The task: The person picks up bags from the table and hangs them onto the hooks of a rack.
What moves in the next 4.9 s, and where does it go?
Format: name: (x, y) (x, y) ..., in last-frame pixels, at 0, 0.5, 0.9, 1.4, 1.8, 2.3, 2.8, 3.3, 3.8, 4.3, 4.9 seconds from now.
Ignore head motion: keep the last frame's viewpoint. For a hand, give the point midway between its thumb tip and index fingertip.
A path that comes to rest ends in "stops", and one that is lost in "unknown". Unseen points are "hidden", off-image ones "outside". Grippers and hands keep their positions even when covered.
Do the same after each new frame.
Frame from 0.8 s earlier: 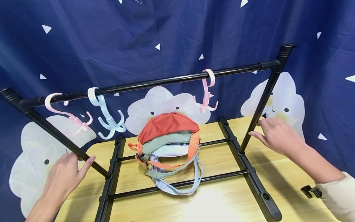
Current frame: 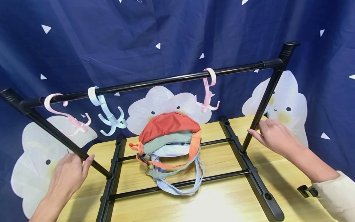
black metal clothes rack: (163, 81) (163, 82) (164, 81) (166, 80) (168, 80) (169, 80) stops

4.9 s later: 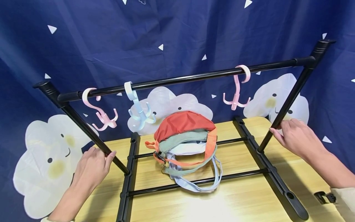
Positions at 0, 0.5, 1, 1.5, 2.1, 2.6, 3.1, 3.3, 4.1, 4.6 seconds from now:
left hand: (107, 157) (106, 159) (106, 159) (104, 159) (120, 158) (137, 156) (152, 155) (157, 157) (169, 160) (171, 160)
right hand: (280, 132) (281, 133) (282, 134) (278, 135) (258, 133) (243, 135) (226, 142) (220, 146) (202, 158) (195, 162)

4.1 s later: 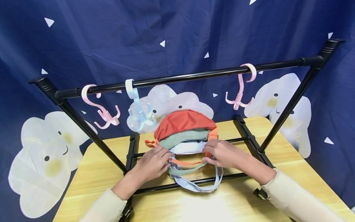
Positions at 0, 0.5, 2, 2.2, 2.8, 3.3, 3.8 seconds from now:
red waist bag with orange strap: (185, 123) (185, 123) (185, 123) (185, 123) (185, 123) (189, 129) (193, 129)
left hand: (170, 160) (171, 160) (167, 153) (169, 151) (170, 145) (173, 142) (177, 141)
right hand: (203, 158) (196, 162) (201, 151) (205, 148) (212, 141) (218, 137) (225, 135)

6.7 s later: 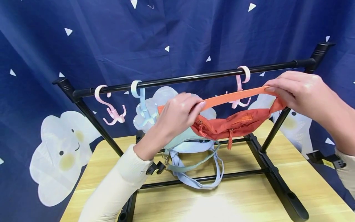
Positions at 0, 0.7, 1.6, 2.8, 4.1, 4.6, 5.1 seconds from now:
red waist bag with orange strap: (234, 125) (233, 128) (237, 132) (242, 139) (240, 141) (239, 141) (237, 146)
left hand: (204, 105) (204, 107) (212, 112) (222, 119) (215, 121) (204, 123) (193, 131)
right hand: (269, 90) (264, 96) (269, 100) (273, 106) (267, 111) (269, 108) (263, 123)

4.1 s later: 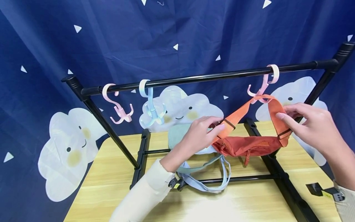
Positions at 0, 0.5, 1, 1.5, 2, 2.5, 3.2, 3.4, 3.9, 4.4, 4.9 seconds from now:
red waist bag with orange strap: (251, 145) (248, 144) (242, 160) stops
sage green waist bag: (180, 133) (180, 133) (180, 133) (180, 133) (180, 133) (180, 133) (180, 133) (180, 133) (175, 142) stops
left hand: (224, 123) (213, 125) (200, 132) (188, 141) (183, 152) (183, 161) (184, 170) (184, 171) (183, 174) (182, 172) (177, 165)
right hand: (280, 114) (284, 111) (277, 127) (244, 146) (218, 161) (210, 163) (209, 164) (209, 164) (207, 162) (208, 158) (206, 157)

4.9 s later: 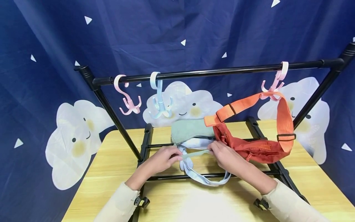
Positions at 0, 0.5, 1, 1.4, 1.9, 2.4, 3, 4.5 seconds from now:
sage green waist bag: (192, 129) (191, 130) (190, 131) (188, 131) (185, 132) (180, 131) (175, 132) (173, 138)
left hand: (181, 159) (175, 151) (170, 145) (166, 143) (158, 140) (153, 137) (151, 133) (140, 114)
right hand: (209, 152) (204, 145) (202, 140) (199, 141) (193, 143) (192, 139) (192, 133) (187, 111)

